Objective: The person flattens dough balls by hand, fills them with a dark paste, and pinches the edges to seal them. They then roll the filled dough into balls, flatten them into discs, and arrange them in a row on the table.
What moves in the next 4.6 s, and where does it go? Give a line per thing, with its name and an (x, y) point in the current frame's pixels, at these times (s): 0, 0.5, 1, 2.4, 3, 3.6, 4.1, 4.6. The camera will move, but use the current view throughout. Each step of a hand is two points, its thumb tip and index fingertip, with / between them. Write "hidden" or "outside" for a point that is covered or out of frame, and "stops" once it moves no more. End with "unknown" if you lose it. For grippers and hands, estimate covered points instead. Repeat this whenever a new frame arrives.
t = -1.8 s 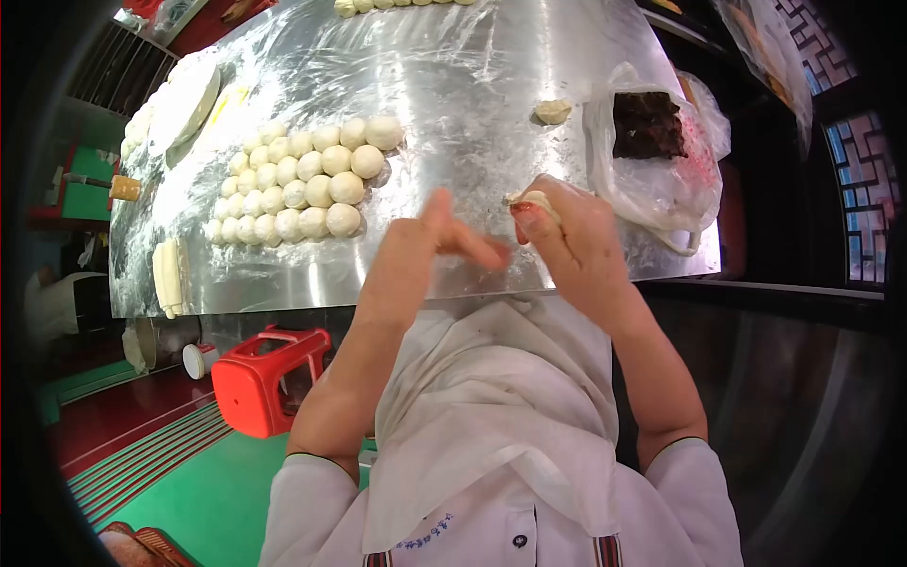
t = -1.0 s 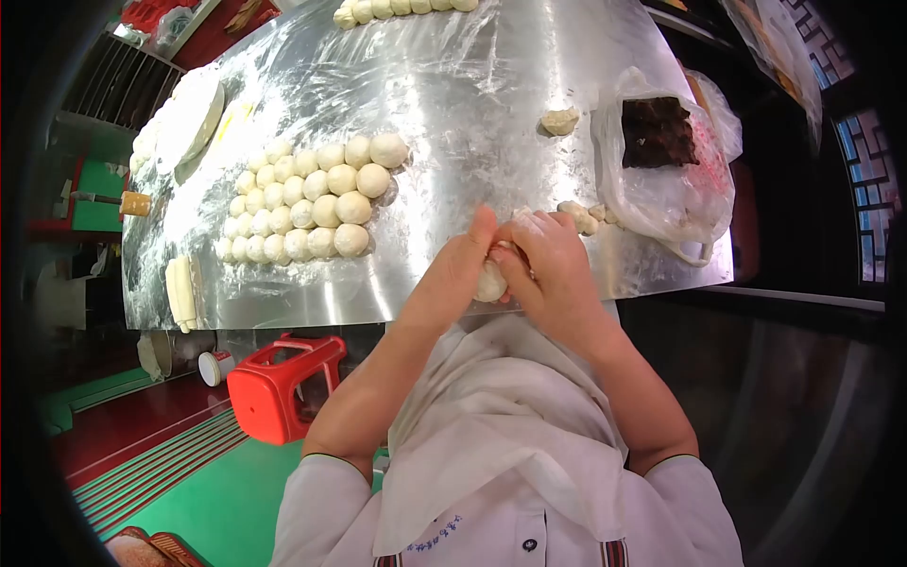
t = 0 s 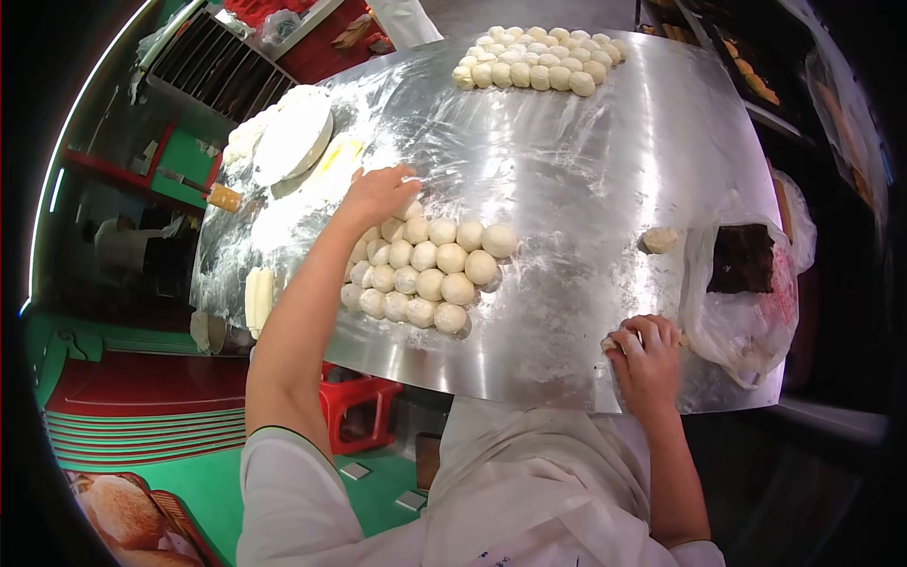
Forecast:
dough piece for a filled bun: (659, 240) (659, 240) (665, 240) (553, 349) (552, 363) (551, 361) (577, 351) (575, 360)
left hand: (416, 185)/(411, 179) (424, 196)/(410, 197) (655, 257)/(678, 228) (406, 221)/(423, 191) (567, 364)/(578, 308) (552, 360)/(545, 345) (593, 355)/(602, 338) (591, 360)/(599, 348)
right hand: (619, 354)/(620, 338) (627, 350)/(630, 337) (629, 353)/(628, 334) (619, 348)/(622, 342) (617, 355)/(622, 345) (624, 358)/(632, 350) (692, 352)/(705, 328) (757, 288)/(772, 272)

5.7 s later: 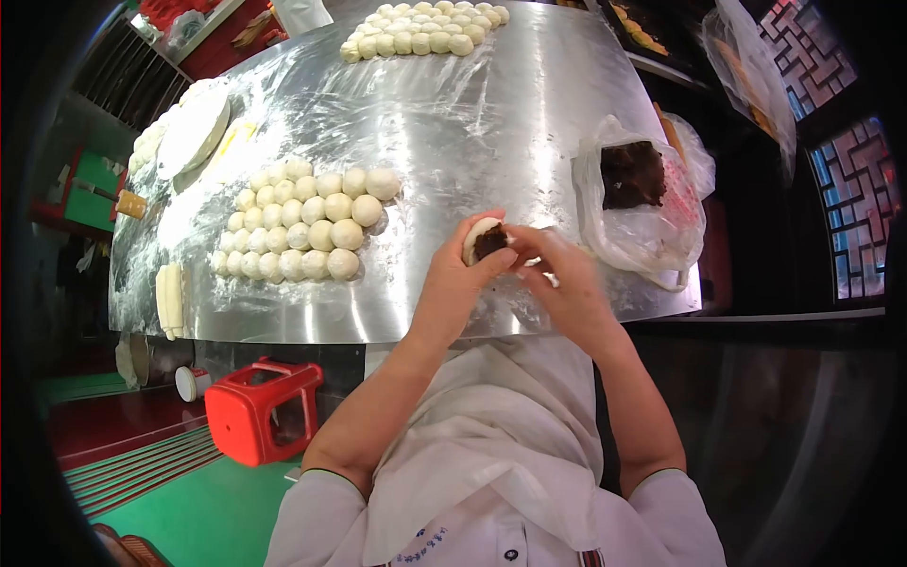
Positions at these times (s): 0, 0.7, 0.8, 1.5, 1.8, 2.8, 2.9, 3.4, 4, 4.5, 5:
dough piece for a filled bun: (485, 241) (498, 270) (509, 271) (517, 273) (444, 304) (345, 121) (344, 157) (318, 165) stops
thick dough log: (176, 299) (176, 299) (176, 299) (176, 299) (176, 299) (176, 299) (176, 299) (176, 299) (181, 291) (286, 261) (444, 282)
left hand: (512, 251)/(504, 218) (489, 263)/(512, 257) (493, 266)/(513, 257) (472, 257)/(516, 285) (387, 233)/(453, 194) (342, 101)/(331, 96) (345, 124)/(333, 127) (188, 213)/(168, 206) (195, 280)/(175, 279) (311, 278)/(281, 233) (437, 313)/(423, 265)
right hand: (520, 267)/(509, 241) (477, 295)/(486, 249) (497, 289)/(498, 248) (497, 276)/(510, 256) (430, 293)/(446, 232) (473, 288)/(471, 240) (472, 287)/(472, 245) (479, 280)/(469, 250) (479, 273)/(467, 250) (485, 263)/(473, 237) (473, 304)/(460, 263)

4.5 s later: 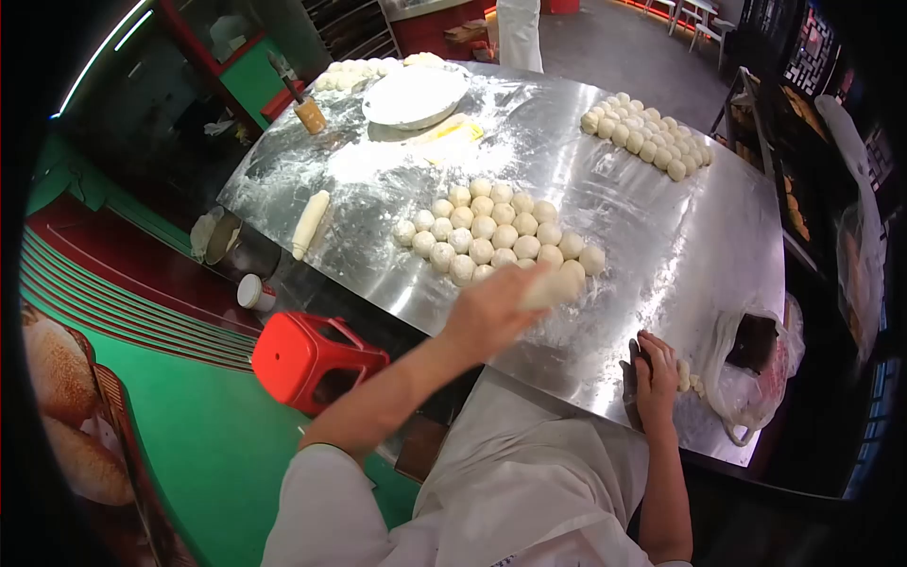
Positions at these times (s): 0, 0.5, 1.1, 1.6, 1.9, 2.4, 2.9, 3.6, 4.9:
thick dough log: (540, 291) (605, 363) (625, 368) (609, 379) (605, 359) (594, 372) (598, 367) hidden (347, 210)
torn dough lump: hidden hidden hidden (641, 315) (685, 325) stops
torn dough portion: hidden hidden hidden hidden hidden (639, 305) (654, 317) stops
torn dough portion: hidden hidden hidden hidden hidden hidden hidden (617, 341) (619, 366)
left hand: (544, 313)/(545, 266) (581, 383)/(595, 343) (637, 353)/(643, 366) (627, 344)/(627, 375) (635, 303)/(631, 300) (618, 331)/(628, 356) (616, 323)/(623, 344) (370, 200)/(357, 173) (632, 364)/(640, 328)
right hand: (641, 364)/(643, 341) (612, 390)/(624, 356) (636, 368)/(645, 339) (634, 321)/(649, 321) (614, 362)/(635, 338) (631, 319)/(654, 301) (610, 357)/(630, 339) (624, 344)/(627, 340) (696, 402)/(704, 395)

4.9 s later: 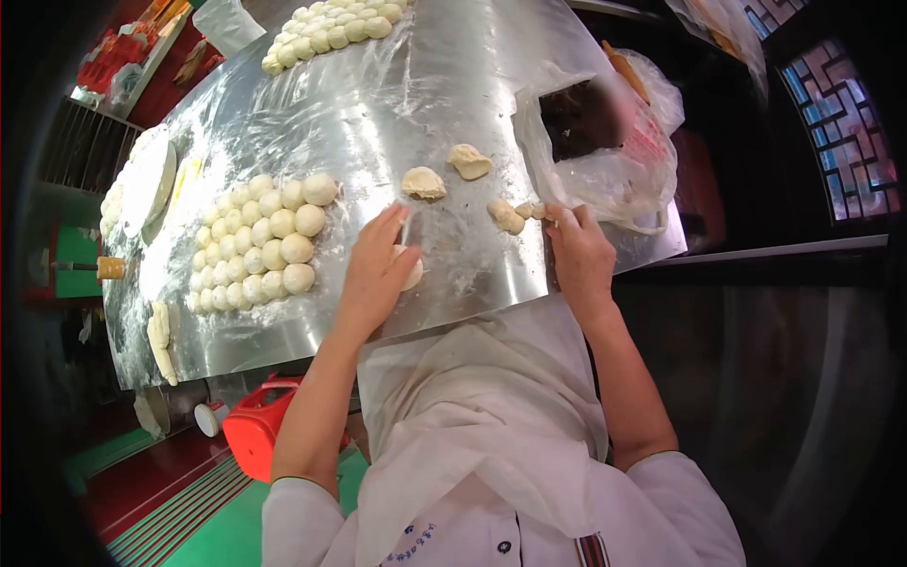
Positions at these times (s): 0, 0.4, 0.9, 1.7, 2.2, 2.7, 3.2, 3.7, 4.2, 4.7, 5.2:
torn dough portion: (408, 268) (394, 269) (415, 268) (423, 282) (419, 276) (454, 223) (379, 246) (415, 268) (416, 270) (416, 272) (312, 239)
plastic bag of dark paste: (595, 147) (595, 147) (595, 147) (584, 149) (598, 154) (586, 164) stops
left hand: (419, 255)/(404, 210) (404, 262)/(399, 254) (424, 263)/(434, 245) (433, 275)/(441, 263) (429, 268)/(437, 255) (443, 212)/(467, 193) (389, 230)/(397, 211) (420, 264)/(444, 250) (399, 257)/(454, 269) (321, 248)/(381, 233) (305, 196)/(334, 192)
right hand: (547, 231)/(551, 218) (541, 231)/(547, 224) (598, 160)/(609, 141) (596, 119)/(615, 108) (637, 138)/(642, 127) (481, 233)/(481, 204) (455, 242)/(447, 218) (405, 301)/(396, 232) (411, 294)/(406, 249) (402, 300)/(401, 263) (508, 254)/(502, 230)

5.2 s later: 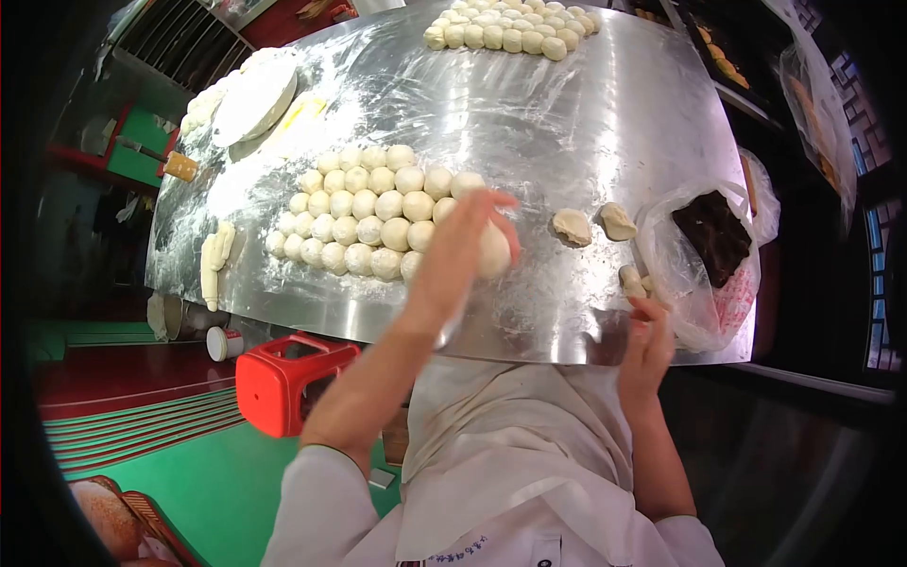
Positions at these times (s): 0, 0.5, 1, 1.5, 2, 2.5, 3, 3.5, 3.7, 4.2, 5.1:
torn dough portion: (572, 227) (572, 227) (571, 238) (552, 255) (534, 271) (538, 297) (516, 289) stops
torn dough portion: (490, 251) (453, 192) (430, 159) stops
left hand: (492, 203)/(512, 208) (467, 160)/(452, 138) (582, 253)/(573, 217) (568, 278)/(569, 228) (539, 282)/(533, 246) (555, 296)/(549, 267) (531, 287)/(537, 270) stops
right hand: (633, 324)/(634, 301) (676, 296)/(678, 284) (634, 306)/(650, 286) (618, 292)/(618, 289) (623, 289)/(626, 281) (612, 325)/(619, 304) (736, 255)/(749, 245) (753, 235)/(752, 235) (753, 239)/(752, 237) (755, 234)/(750, 236) (731, 246)/(742, 224)

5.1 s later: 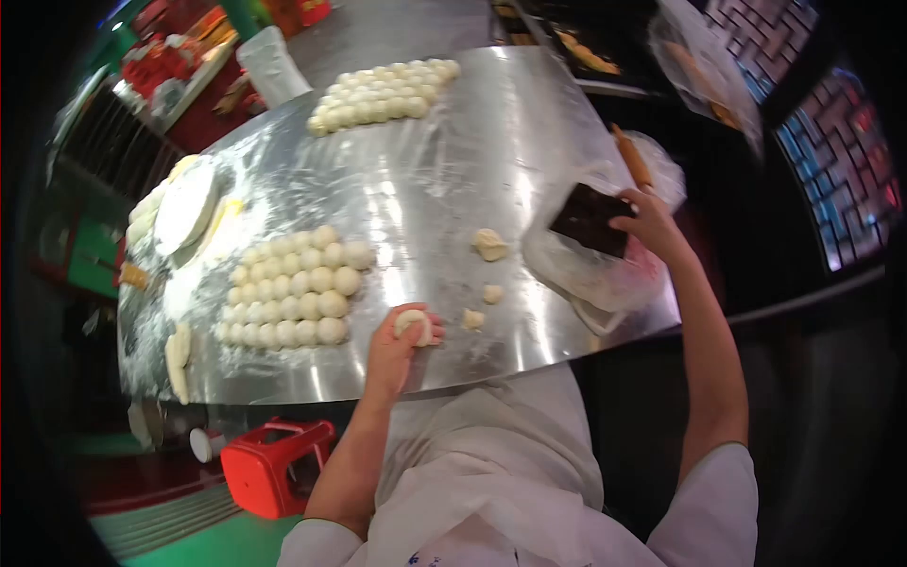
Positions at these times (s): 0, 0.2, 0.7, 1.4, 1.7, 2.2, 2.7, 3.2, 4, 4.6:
torn dough portion: (414, 326) (413, 325) (421, 320) (408, 306) (398, 320) (443, 333) (449, 343) (398, 351) (410, 343) hidden
plastic bag of dark paste: (592, 247) (604, 242) (616, 226) (597, 238) stops
left hand: (421, 323)/(425, 307) (423, 325)/(416, 295) (432, 321)/(441, 300) (419, 306)/(421, 281) (403, 306)/(411, 287) (442, 332)/(450, 315) (414, 332)/(472, 335) (356, 308)/(407, 278) (395, 303)/(430, 318) (410, 212)/(405, 196)
right hand: (613, 225)/(620, 201) (623, 217)/(625, 203) (648, 199)/(648, 192) (435, 320)/(420, 300) (436, 345)/(433, 289) (426, 344)/(424, 320) (446, 335)/(439, 312) (385, 339)/(387, 302) (483, 299)/(480, 294) (522, 308)/(521, 296)

